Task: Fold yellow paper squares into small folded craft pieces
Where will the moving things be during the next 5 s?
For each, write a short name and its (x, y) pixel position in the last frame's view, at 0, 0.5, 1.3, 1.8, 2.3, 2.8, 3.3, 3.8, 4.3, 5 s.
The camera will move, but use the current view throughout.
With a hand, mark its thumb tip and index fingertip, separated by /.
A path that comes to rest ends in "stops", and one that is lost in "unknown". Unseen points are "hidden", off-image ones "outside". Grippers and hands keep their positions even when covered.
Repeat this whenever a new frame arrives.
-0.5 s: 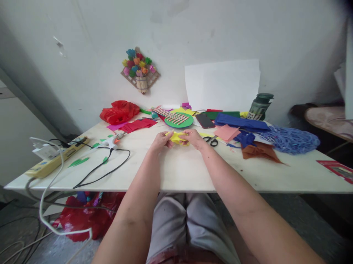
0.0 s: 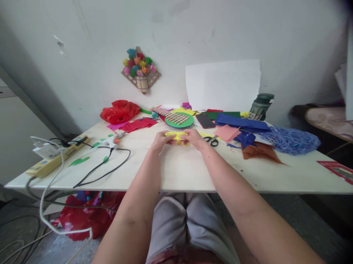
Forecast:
left hand: (176, 136)/(174, 136) (175, 137)/(176, 133) (172, 136)/(174, 133) (173, 136)/(175, 132) (176, 137)/(174, 142) (177, 138)/(174, 142) (176, 135)/(173, 140) (179, 138)/(174, 144) (175, 132)/(172, 143) (183, 138)/(178, 143)
right hand: (179, 137)/(181, 136) (180, 136)/(180, 136) (184, 134)/(180, 133) (182, 133)/(181, 133) (179, 138)/(178, 136) (180, 135)/(180, 138) (187, 125)/(185, 133) (181, 132)/(184, 136) (183, 132)/(187, 136) (180, 135)/(185, 139)

